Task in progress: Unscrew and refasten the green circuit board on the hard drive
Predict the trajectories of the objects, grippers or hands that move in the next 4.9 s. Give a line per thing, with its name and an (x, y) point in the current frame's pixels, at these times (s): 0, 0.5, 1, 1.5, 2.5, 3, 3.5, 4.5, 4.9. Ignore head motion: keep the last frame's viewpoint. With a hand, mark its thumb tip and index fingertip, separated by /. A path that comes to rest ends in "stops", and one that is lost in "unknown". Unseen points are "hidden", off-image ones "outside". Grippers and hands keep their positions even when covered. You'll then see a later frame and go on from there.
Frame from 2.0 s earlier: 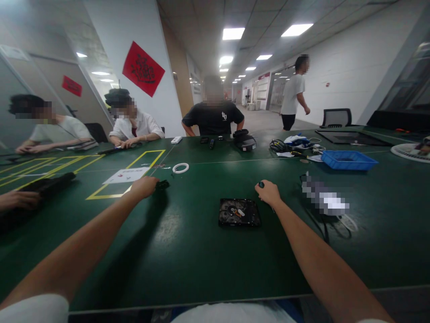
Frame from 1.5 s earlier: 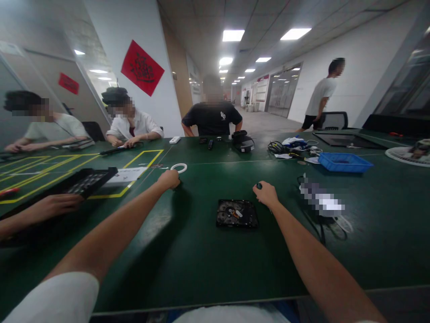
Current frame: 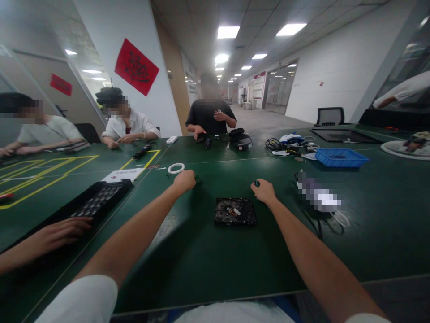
green circuit board: (197, 180) (195, 183) hidden hidden (244, 190) (244, 188) (240, 197) stops
green and black screwdriver: (257, 183) (257, 183) (257, 183) (258, 183) (262, 194) (265, 193) (260, 195) (258, 201) (259, 201)
black hard drive: (235, 211) (235, 211) (235, 211) (235, 211) (236, 213) (236, 212) (229, 202) (229, 201) (228, 198)
left hand: (193, 180)/(192, 180) (185, 183)/(192, 181) (206, 184)/(204, 185) (224, 183)/(223, 183) (240, 197)/(238, 186) (243, 227)/(239, 196) (235, 214)/(231, 189) (235, 211)/(236, 193) (238, 213)/(242, 206)
right hand: (253, 184)/(253, 186) (253, 185)/(254, 187) (253, 184)/(254, 186) (253, 184)/(254, 186) (248, 181)/(251, 181) (252, 180)/(253, 177) (245, 186)/(244, 181) (241, 190)/(240, 184) (240, 190)/(241, 185)

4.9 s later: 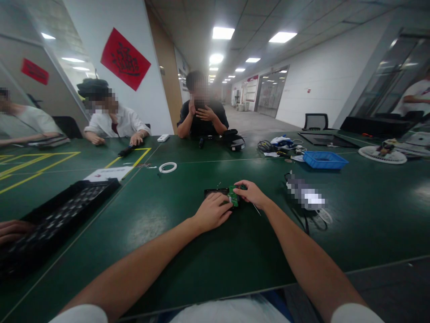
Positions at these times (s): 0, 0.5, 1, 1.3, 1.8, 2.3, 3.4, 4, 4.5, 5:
green and black screwdriver: (251, 201) (252, 201) (252, 201) (244, 192) (241, 191) (250, 196) (232, 177) (235, 178) (247, 186) (245, 187)
right hand: (234, 190)/(235, 185) (236, 187)/(237, 184) (234, 190)/(234, 186) (233, 193)/(233, 188) (230, 194)/(231, 188) (236, 184)/(233, 184) (227, 181)/(226, 180) (230, 180)/(230, 181) (235, 189)/(236, 187) (237, 193)/(237, 191)

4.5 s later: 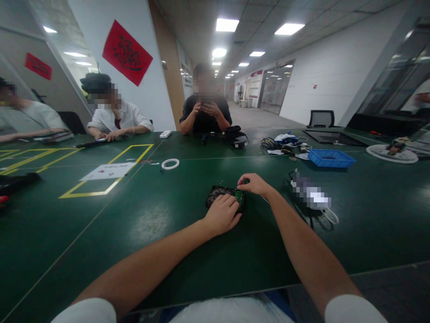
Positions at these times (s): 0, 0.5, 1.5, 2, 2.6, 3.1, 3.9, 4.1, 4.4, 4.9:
green and black screwdriver: (250, 184) (248, 185) (250, 183) (249, 185) (253, 189) (255, 192) (253, 189) (256, 189) (255, 167) (247, 175)
right hand: (238, 186)/(239, 184) (240, 191)/(240, 189) (241, 190)/(240, 188) (240, 191)/(240, 189) (239, 192)/(239, 188) (238, 192)/(240, 189) (239, 191)/(241, 189) (244, 179)/(243, 179) (252, 163)/(253, 156) (246, 175)/(246, 163)

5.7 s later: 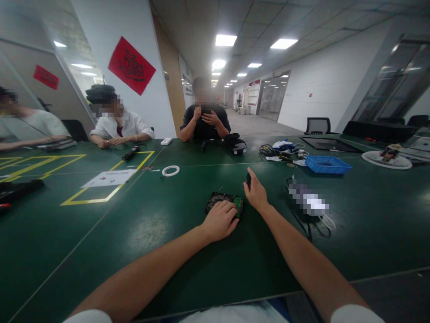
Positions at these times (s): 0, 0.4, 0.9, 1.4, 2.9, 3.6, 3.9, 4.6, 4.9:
left hand: (238, 220)/(239, 214) (238, 220)/(239, 213) (237, 219)/(241, 213) (237, 220)/(241, 214) (235, 222)/(236, 201) stops

